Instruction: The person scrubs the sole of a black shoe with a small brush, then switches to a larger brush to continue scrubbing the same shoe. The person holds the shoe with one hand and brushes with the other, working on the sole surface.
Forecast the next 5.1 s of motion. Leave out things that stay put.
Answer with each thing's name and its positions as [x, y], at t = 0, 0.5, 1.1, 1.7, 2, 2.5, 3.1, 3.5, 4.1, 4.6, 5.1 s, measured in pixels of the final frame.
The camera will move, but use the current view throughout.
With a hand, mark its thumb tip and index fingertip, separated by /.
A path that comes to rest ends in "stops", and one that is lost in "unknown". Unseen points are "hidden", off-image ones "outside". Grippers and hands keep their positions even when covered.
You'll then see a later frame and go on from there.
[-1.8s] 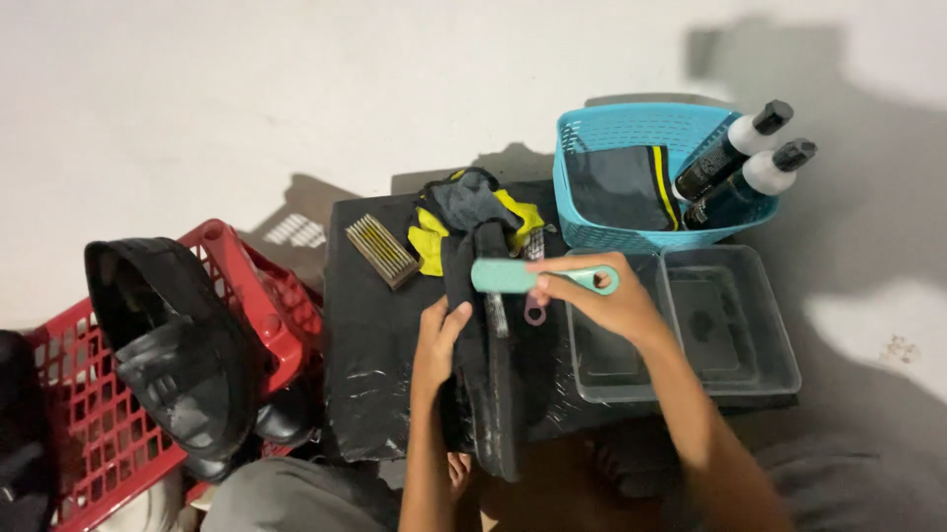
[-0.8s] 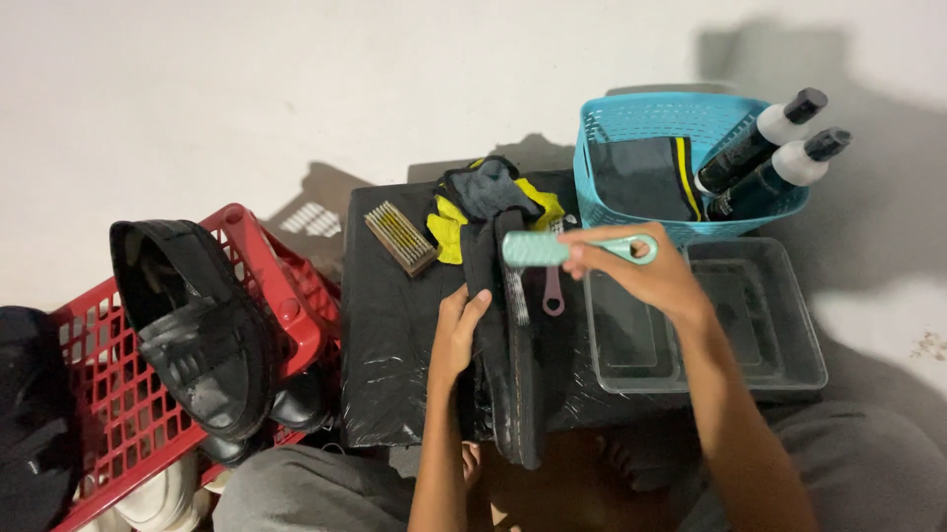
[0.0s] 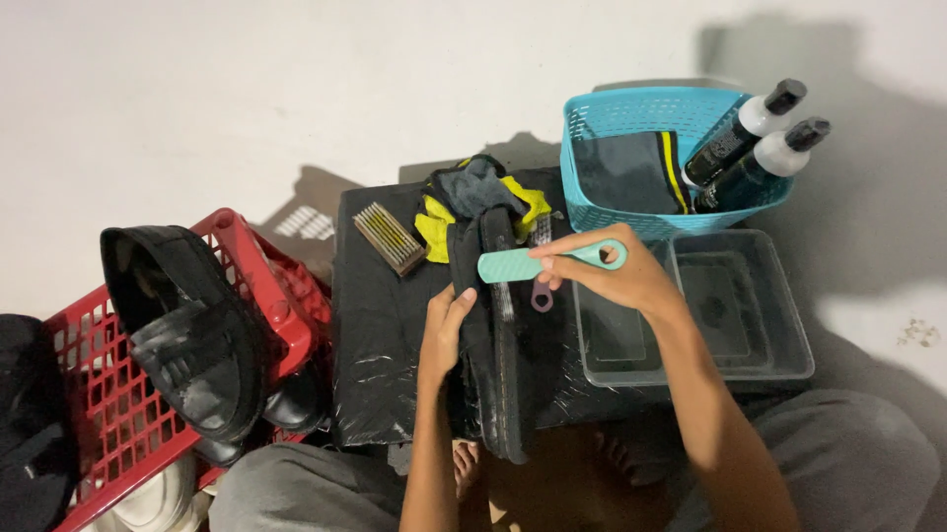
mint green handled brush: [549, 262] [548, 260] [551, 265] [547, 255] [551, 249] [550, 261] [552, 241] [540, 260] [550, 253] [549, 259] [547, 250]
left hand: [474, 287]/[491, 295] [474, 290]/[487, 285] [487, 280]/[489, 274] [471, 286]/[490, 302] stops
right hand: [549, 267]/[533, 249] [547, 267]/[533, 251] [547, 271]/[535, 257] [545, 260]/[530, 243] [548, 253]/[531, 235] [549, 266]/[532, 248] [545, 247]/[532, 227] [539, 266]/[525, 248] [546, 259]/[533, 240] [546, 267]/[534, 250] [544, 254]/[530, 236]

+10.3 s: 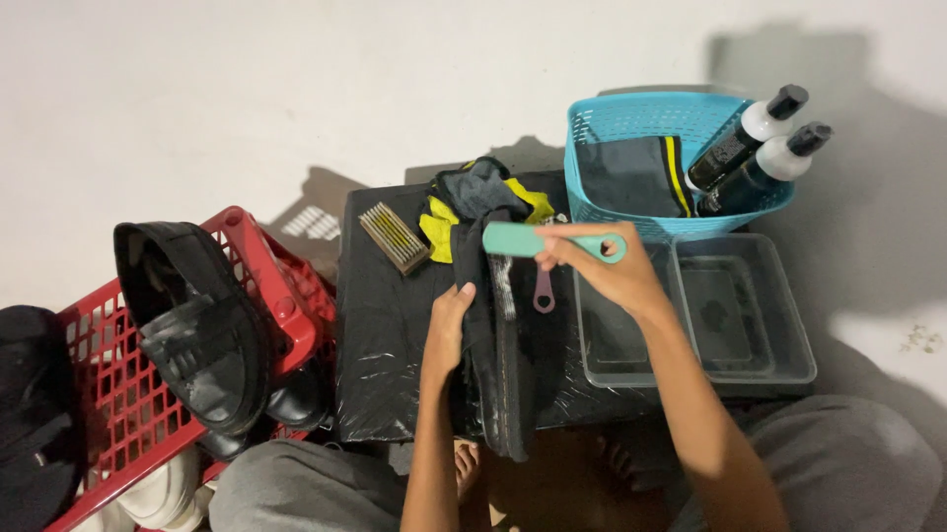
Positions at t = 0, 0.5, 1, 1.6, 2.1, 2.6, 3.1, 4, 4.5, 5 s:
right hand: [547, 248]/[535, 228] [552, 255]/[537, 235] [555, 250]/[544, 233] [546, 254]/[534, 235] [550, 245]/[537, 227] [556, 252]/[543, 233] [553, 258]/[541, 239] [544, 265]/[532, 249] [549, 246]/[537, 228] [547, 255]/[533, 238]

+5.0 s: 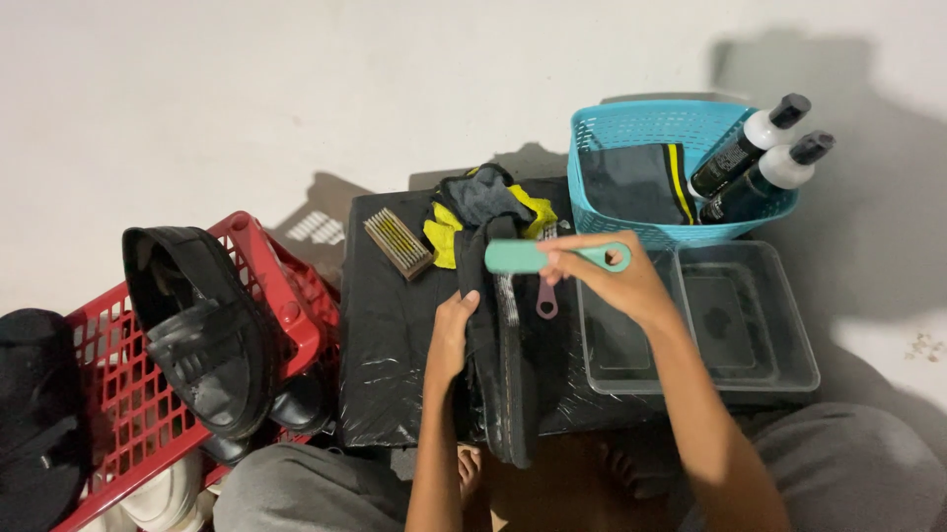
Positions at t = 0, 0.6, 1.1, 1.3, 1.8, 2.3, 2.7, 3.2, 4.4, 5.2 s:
mint green handled brush: [556, 257] [560, 257] [561, 269] [558, 276] [560, 269] [559, 272] [557, 278] [557, 272] [558, 283] [555, 262]
left hand: [473, 292]/[494, 308] [465, 294]/[467, 286] [466, 292]/[469, 285] [467, 290]/[469, 282] [464, 298]/[466, 286] [465, 299]/[469, 284] [472, 290]/[474, 277] [473, 290]/[475, 272] [466, 297]/[469, 285] [467, 294]/[470, 284]
right hand: [552, 261]/[537, 244] [554, 263]/[544, 249] [558, 274]/[545, 258] [555, 285]/[540, 269] [558, 279]/[545, 263] [556, 281]/[543, 264] [554, 290]/[540, 271] [555, 279]/[540, 263] [554, 295]/[539, 277] [554, 269]/[540, 252]

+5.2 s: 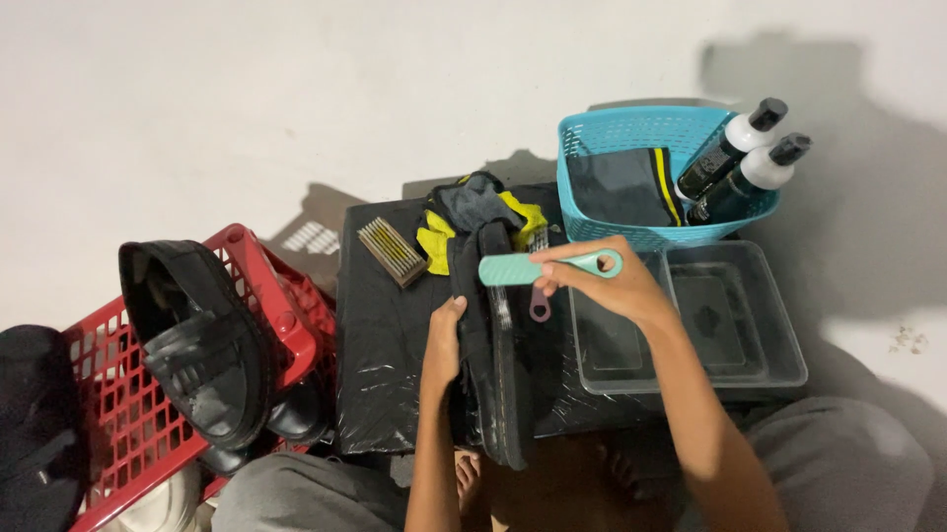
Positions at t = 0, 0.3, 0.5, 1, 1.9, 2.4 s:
right hand: [547, 274]/[532, 258] [545, 272]/[532, 253] [547, 291]/[532, 276] [543, 292]/[526, 274] [545, 295]/[530, 278] [542, 288]/[527, 271]

